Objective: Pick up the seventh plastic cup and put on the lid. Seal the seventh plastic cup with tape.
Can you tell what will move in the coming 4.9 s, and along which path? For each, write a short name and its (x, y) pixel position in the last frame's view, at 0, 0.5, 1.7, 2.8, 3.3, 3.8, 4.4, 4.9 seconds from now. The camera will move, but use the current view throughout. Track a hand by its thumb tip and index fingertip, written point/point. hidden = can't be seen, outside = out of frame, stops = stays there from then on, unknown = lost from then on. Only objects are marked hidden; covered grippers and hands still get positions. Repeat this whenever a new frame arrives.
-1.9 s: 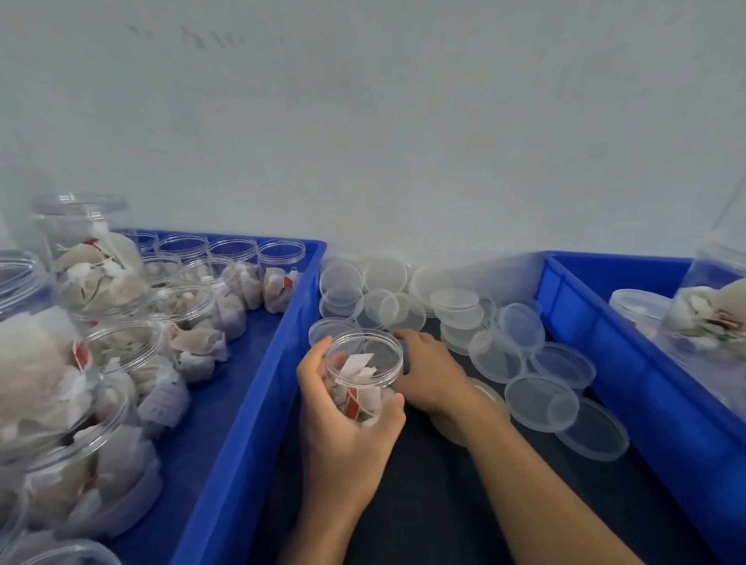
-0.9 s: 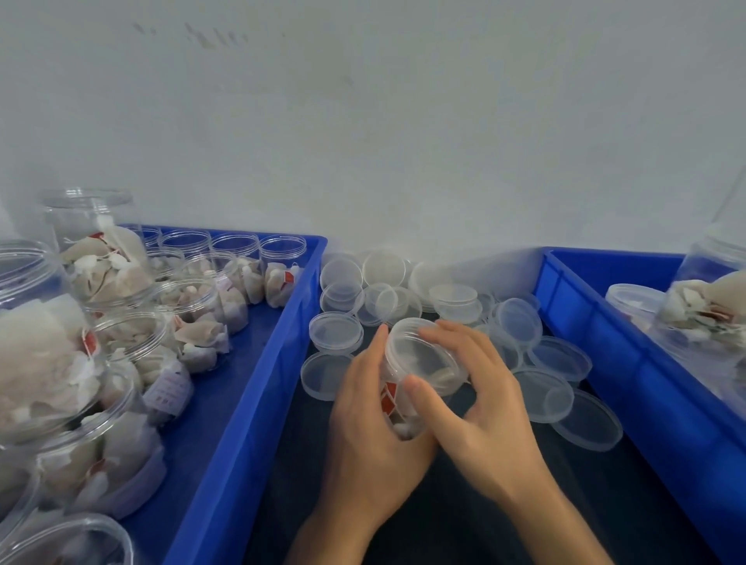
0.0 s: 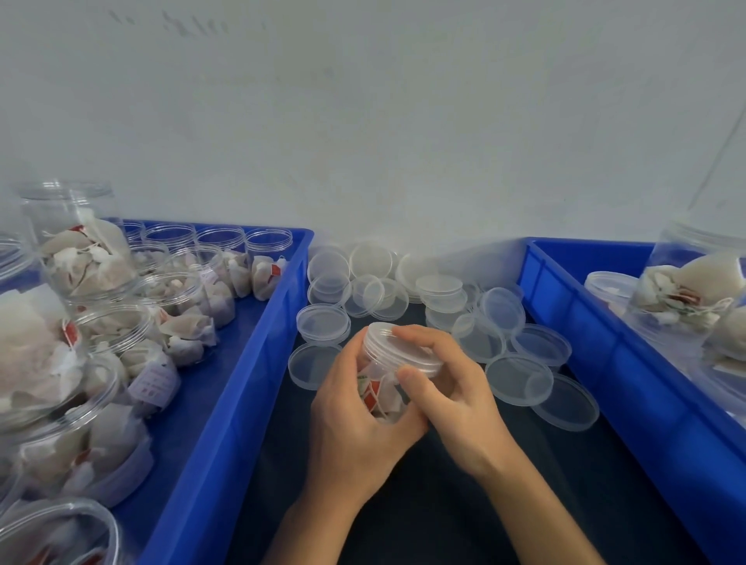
clear plastic cup of tea bags: (392, 384) (388, 384) (388, 387) (388, 385) (371, 381) (359, 373) (370, 372) (370, 372)
translucent round plastic lid: (402, 348) (398, 347) (396, 347) (393, 347) (372, 341) (359, 340) (367, 332) (367, 332)
roll of clear yellowish tape: (448, 388) (448, 388) (448, 388) (448, 388) (448, 388) (445, 388) (447, 365) (443, 339)
left hand: (429, 391)/(383, 324) (428, 392)/(370, 326) (427, 390)/(374, 327) (423, 391)/(369, 328) (418, 386)/(345, 327) (403, 383)/(333, 328) (395, 368)/(377, 349) (399, 356)/(395, 338)
right hand: (401, 372)/(393, 335) (389, 364)/(395, 337) (388, 368)/(404, 345) (381, 373)/(402, 358) (431, 342)/(426, 313) (412, 397)/(406, 357) (440, 362)/(430, 336) (417, 378)/(403, 344)

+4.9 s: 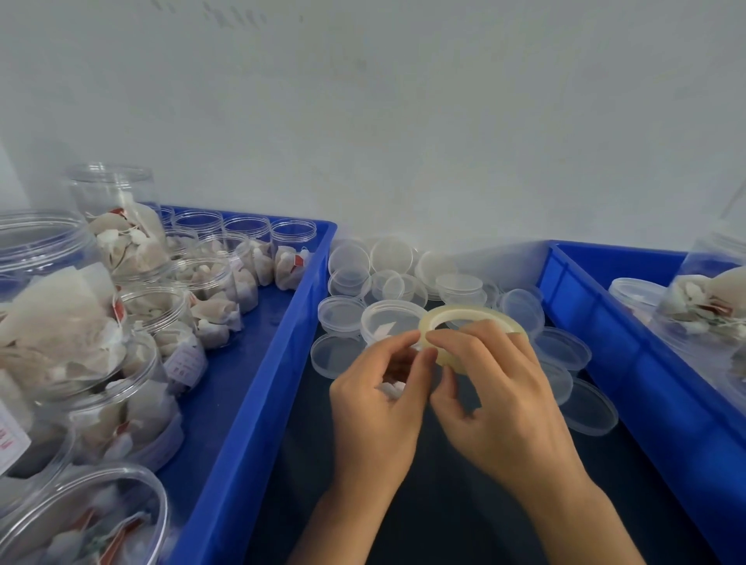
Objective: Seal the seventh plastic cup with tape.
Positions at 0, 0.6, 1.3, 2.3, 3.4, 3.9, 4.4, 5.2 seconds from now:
clear plastic cup of tea bags: (393, 363) (393, 363) (393, 363) (406, 381) (401, 378) (402, 380) (400, 380) (405, 384)
translucent round plastic lid: (394, 323) (394, 323) (394, 323) (410, 330) (402, 344) (405, 344) (403, 343) (408, 332)
roll of clear yellowish tape: (471, 335) (465, 339) (474, 364) (484, 369) (487, 369) (482, 368) (485, 373) (491, 380)
left hand: (428, 350)/(423, 332) (413, 356)/(420, 348) (420, 361)/(425, 356) (416, 359)/(377, 288) (438, 378)/(441, 358) (434, 365)/(432, 373) (427, 367)/(431, 370) (429, 366)/(388, 308)
right hand: (442, 372)/(432, 339) (441, 372)/(433, 336) (450, 365)/(427, 353) (451, 358)/(454, 357) (449, 357)/(446, 360) (456, 364)/(443, 351) (450, 369)/(443, 374) (452, 368)/(452, 379)

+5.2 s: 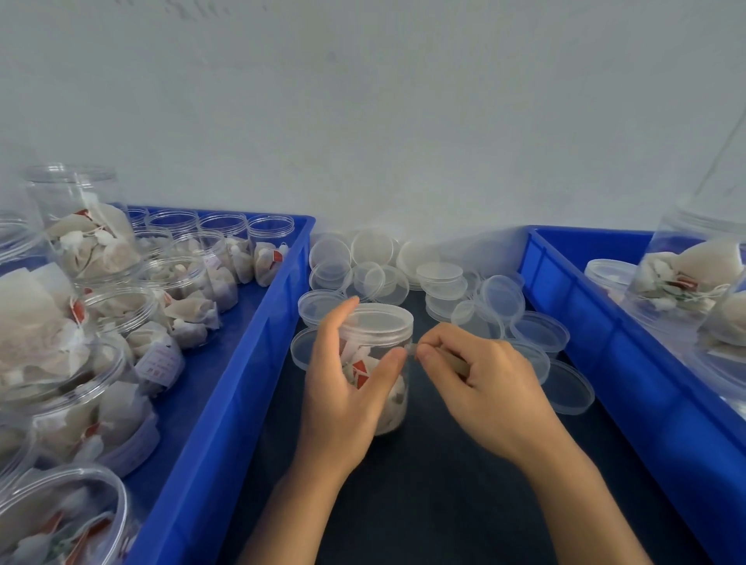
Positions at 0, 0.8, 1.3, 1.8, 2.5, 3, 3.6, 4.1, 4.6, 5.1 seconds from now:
clear plastic cup of tea bags: (377, 372) (378, 376) (380, 376) (380, 377) (375, 388) (377, 392) (382, 402) (379, 392) stops
translucent round plastic lid: (377, 320) (381, 325) (385, 325) (386, 326) (378, 330) (381, 333) (389, 340) (388, 332) (378, 330) (384, 333)
left hand: (400, 353)/(358, 298) (389, 364)/(353, 283) (407, 354)/(357, 282) (405, 347)/(361, 285) (382, 342)/(355, 293) (382, 343)/(365, 295) (376, 353)/(361, 321) (365, 330)/(367, 331) stops
right hand: (423, 354)/(424, 365) (419, 354)/(423, 365) (418, 351)/(419, 354) (414, 349)/(421, 358) (423, 347)/(422, 328) (426, 348)/(424, 329) (420, 356)/(408, 337) (415, 344)/(409, 333) (434, 347)/(404, 325) (431, 346)/(410, 330)

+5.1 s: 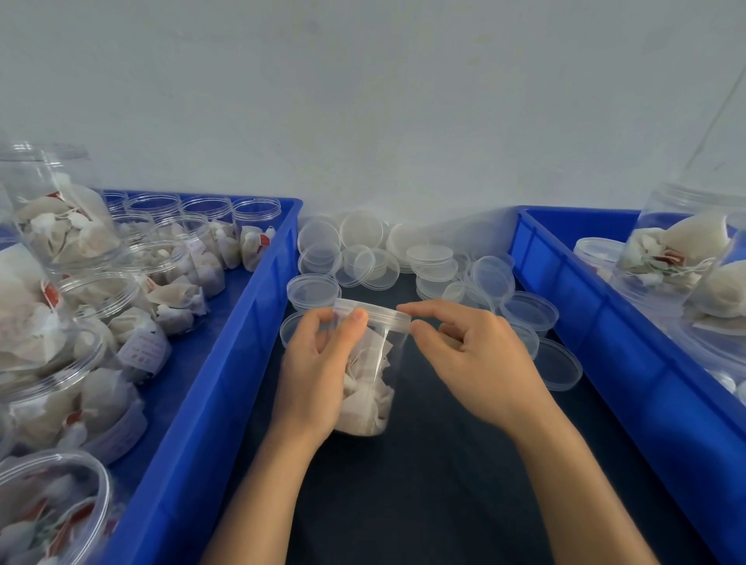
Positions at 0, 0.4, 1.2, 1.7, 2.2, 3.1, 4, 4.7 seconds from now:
clear plastic cup of tea bags: (366, 372) (366, 372) (366, 366) (366, 369) (369, 373) (358, 356) (371, 369) (365, 364)
roll of clear yellowish tape: (450, 340) (449, 341) (445, 341) (449, 343) (450, 346) (435, 333) (446, 338) (438, 330)
left hand: (356, 312)/(358, 316) (352, 312)/(357, 316) (397, 317)/(349, 294) (373, 301)/(351, 300) (367, 307)/(353, 305) (375, 307)/(338, 291) (362, 307)/(369, 311) (384, 303)/(348, 298)
right hand: (420, 325)/(400, 310) (414, 326)/(400, 313) (419, 326)/(397, 308) (419, 321)/(401, 303) (413, 322)/(402, 306) (417, 326)/(393, 294) stops

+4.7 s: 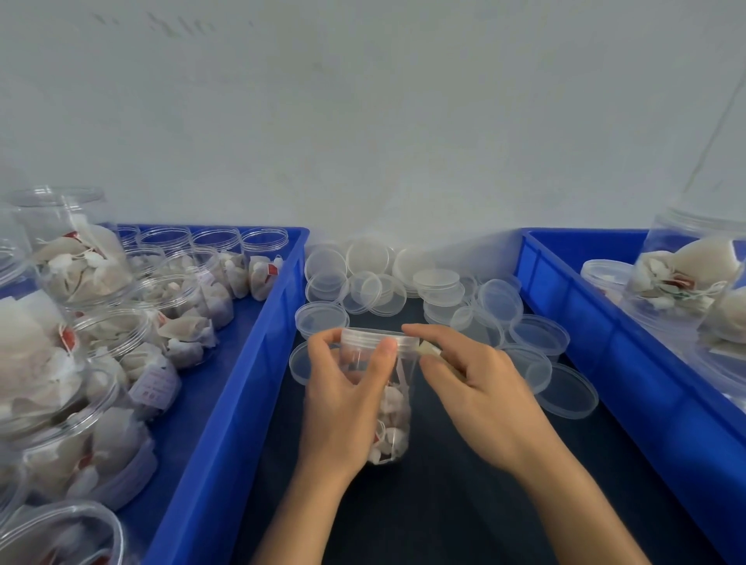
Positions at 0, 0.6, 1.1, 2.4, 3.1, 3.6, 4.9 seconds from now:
clear plastic cup of tea bags: (378, 398) (385, 406) (388, 411) (376, 404) (389, 415) (382, 402) (395, 419)
translucent round plastic lid: (380, 340) (389, 345) (394, 347) (382, 346) (394, 352) (386, 342) (396, 353)
roll of clear yellowish tape: (450, 361) (466, 369) (466, 370) (456, 365) (466, 373) (453, 367) (466, 371)
left hand: (395, 336)/(358, 330) (393, 345)/(370, 342) (388, 356)/(377, 344) (378, 349)/(358, 315) (392, 360)/(374, 322) (409, 359)/(359, 317) (390, 357)/(378, 331)
right hand: (432, 358)/(404, 325) (437, 364)/(417, 342) (430, 365)/(414, 339) (434, 365)/(409, 338) (432, 371)/(408, 340) (418, 361)/(403, 329) (432, 360)/(412, 345)

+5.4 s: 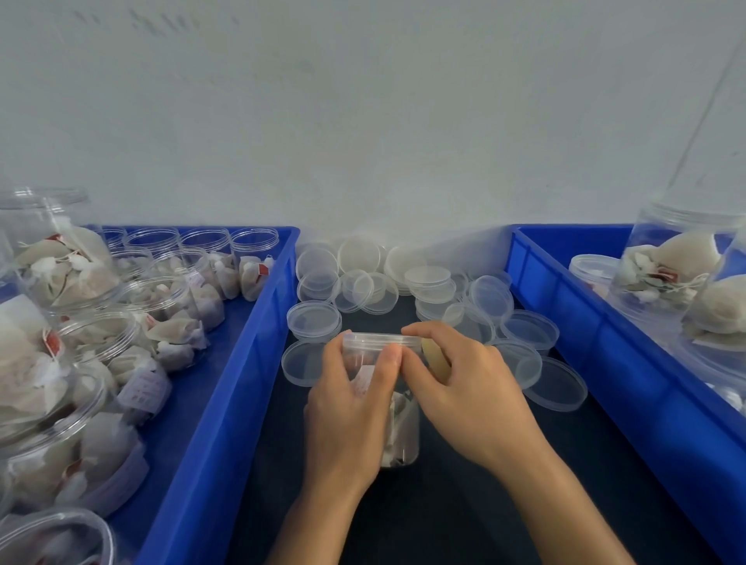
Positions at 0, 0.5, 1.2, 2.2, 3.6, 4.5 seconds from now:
clear plastic cup of tea bags: (384, 403) (371, 398) (381, 405) (374, 399) (380, 411) (358, 393)
translucent round plastic lid: (381, 343) (377, 339) (383, 344) (377, 339) (383, 348) (354, 335)
roll of clear yellowish tape: (445, 361) (448, 377) (458, 367) (447, 359) (452, 370) (441, 367)
left hand: (390, 350)/(377, 342) (384, 347)/(353, 322) (378, 342)/(373, 337) (377, 342)/(360, 329) (395, 360)/(362, 334) (371, 361)/(331, 323)
right hand: (404, 354)/(400, 332) (426, 349)/(414, 332) (421, 347)/(413, 329) (428, 351)/(402, 322) (414, 357)/(404, 329) (417, 354)/(406, 341)

